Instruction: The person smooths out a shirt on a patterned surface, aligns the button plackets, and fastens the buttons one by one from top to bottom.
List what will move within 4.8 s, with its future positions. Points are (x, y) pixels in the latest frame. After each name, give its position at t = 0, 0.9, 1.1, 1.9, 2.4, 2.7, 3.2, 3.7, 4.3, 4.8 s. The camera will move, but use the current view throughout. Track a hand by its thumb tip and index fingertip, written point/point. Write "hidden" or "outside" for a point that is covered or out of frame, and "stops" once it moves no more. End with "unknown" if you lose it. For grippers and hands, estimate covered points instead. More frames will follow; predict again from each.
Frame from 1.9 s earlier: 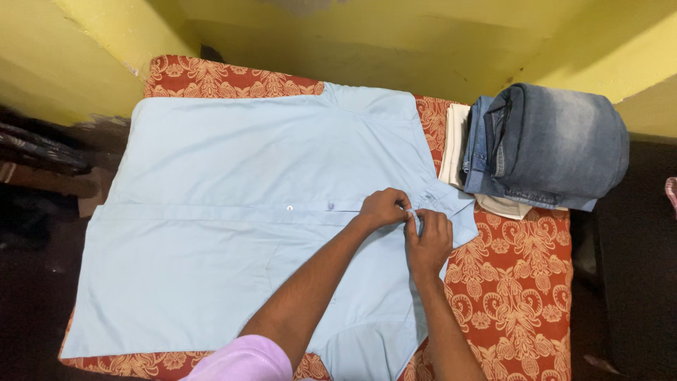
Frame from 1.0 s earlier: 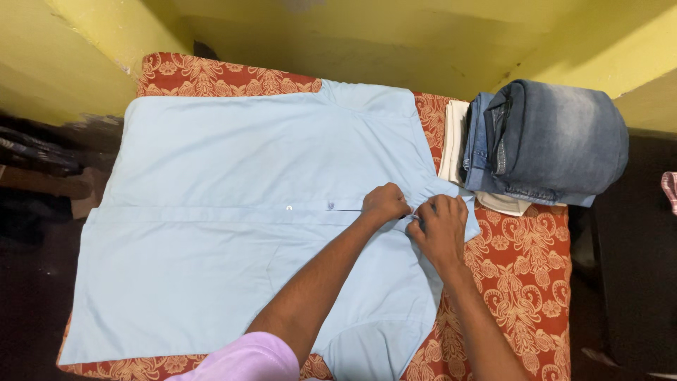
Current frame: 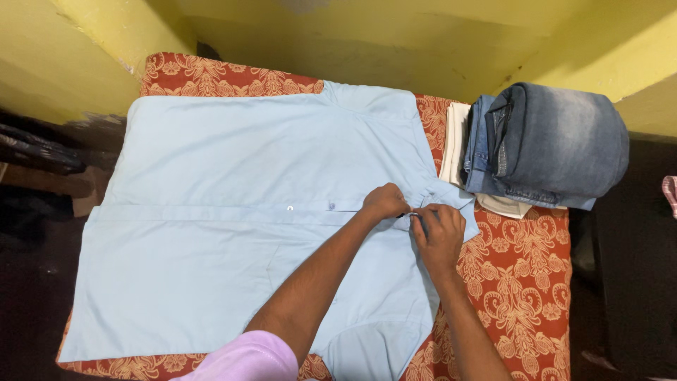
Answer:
left hand: (410, 211)/(399, 211) (412, 210)/(405, 208) (412, 208)/(406, 207) (419, 214)/(402, 208) (409, 223)/(404, 211) (403, 223)/(402, 210) (417, 207)/(428, 203) (423, 248)/(433, 236) (434, 201)/(430, 195) (413, 176)/(400, 178)
right hand: (413, 219)/(417, 211) (416, 215)/(420, 209) (417, 214)/(421, 209) (420, 211)/(420, 212) (425, 216)/(427, 204) (444, 228)/(462, 211) (430, 264)/(432, 256) (448, 217)/(455, 218) (465, 203)/(474, 190) (462, 194)/(458, 196)

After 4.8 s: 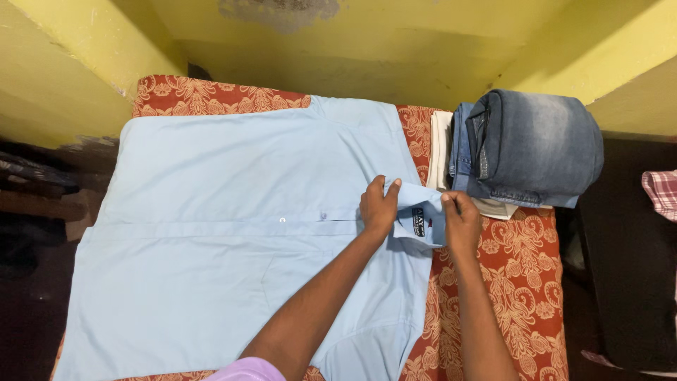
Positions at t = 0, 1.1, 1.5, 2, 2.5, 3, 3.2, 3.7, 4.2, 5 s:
left hand: (398, 180)/(387, 183) (428, 247)/(421, 231) (438, 253)/(426, 244) (439, 256)/(425, 240) (429, 246)/(422, 249) (433, 258)/(426, 248) (435, 259)/(430, 252) (427, 260)/(431, 253) (406, 250)/(421, 239) (344, 262)/(339, 226)
right hand: (447, 195)/(443, 197) (462, 216)/(454, 211) (443, 232)/(455, 227) (460, 238)/(465, 223) (450, 243)/(451, 245) (455, 243)/(452, 235) (456, 230)/(448, 230) (452, 222)/(456, 224) (456, 225)/(465, 220) (424, 240)/(432, 231)

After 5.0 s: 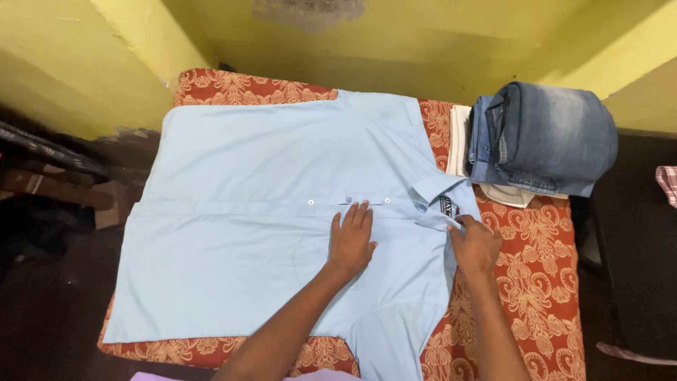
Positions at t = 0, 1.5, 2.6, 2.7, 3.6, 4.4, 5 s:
left hand: (373, 245)/(369, 210) (384, 207)/(380, 211) (383, 202)/(379, 200) (381, 202)/(379, 200) (382, 199)/(378, 202) (385, 202)/(379, 201) (322, 223)/(315, 210)
right hand: (451, 227)/(459, 218) (398, 222)/(398, 214) (387, 207)/(392, 202) (387, 207)/(394, 199) (389, 205)/(390, 200) (385, 218)/(395, 201) (339, 233)/(329, 217)

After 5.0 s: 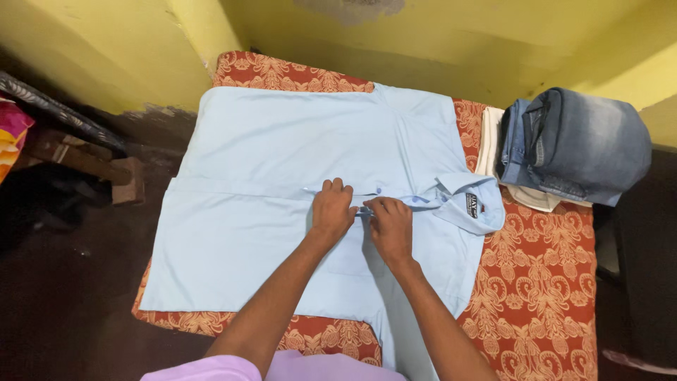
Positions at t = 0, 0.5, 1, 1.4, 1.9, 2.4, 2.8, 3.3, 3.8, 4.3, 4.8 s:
left hand: (355, 210)/(349, 197) (336, 200)/(326, 203) (336, 197)/(335, 200) (337, 195)/(335, 198) (335, 181)/(337, 182) (345, 191)/(340, 189) (344, 188)/(337, 192) (338, 184)/(337, 186) (338, 181)/(334, 183) (334, 190)/(331, 184) (276, 201)/(272, 191)
right hand: (374, 221)/(366, 204) (353, 209)/(352, 196) (344, 214)/(341, 210) (339, 202)/(346, 194) (341, 199)/(344, 193) (341, 195)/(344, 190) (342, 191)/(342, 182) (341, 189)/(344, 185) (340, 193)/(345, 189) (337, 197)/(347, 177) (311, 208)/(308, 202)

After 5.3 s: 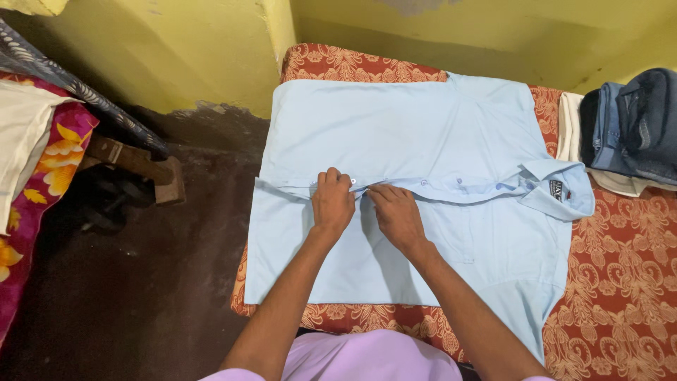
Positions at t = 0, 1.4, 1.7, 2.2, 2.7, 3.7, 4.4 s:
left hand: (351, 194)/(349, 187) (352, 179)/(349, 180) stops
right hand: (380, 208)/(370, 192) (359, 190)/(357, 182) (357, 186)/(358, 177) (360, 188)/(358, 174) (358, 184)/(357, 177) (361, 180)/(360, 176) (353, 185)/(358, 180)

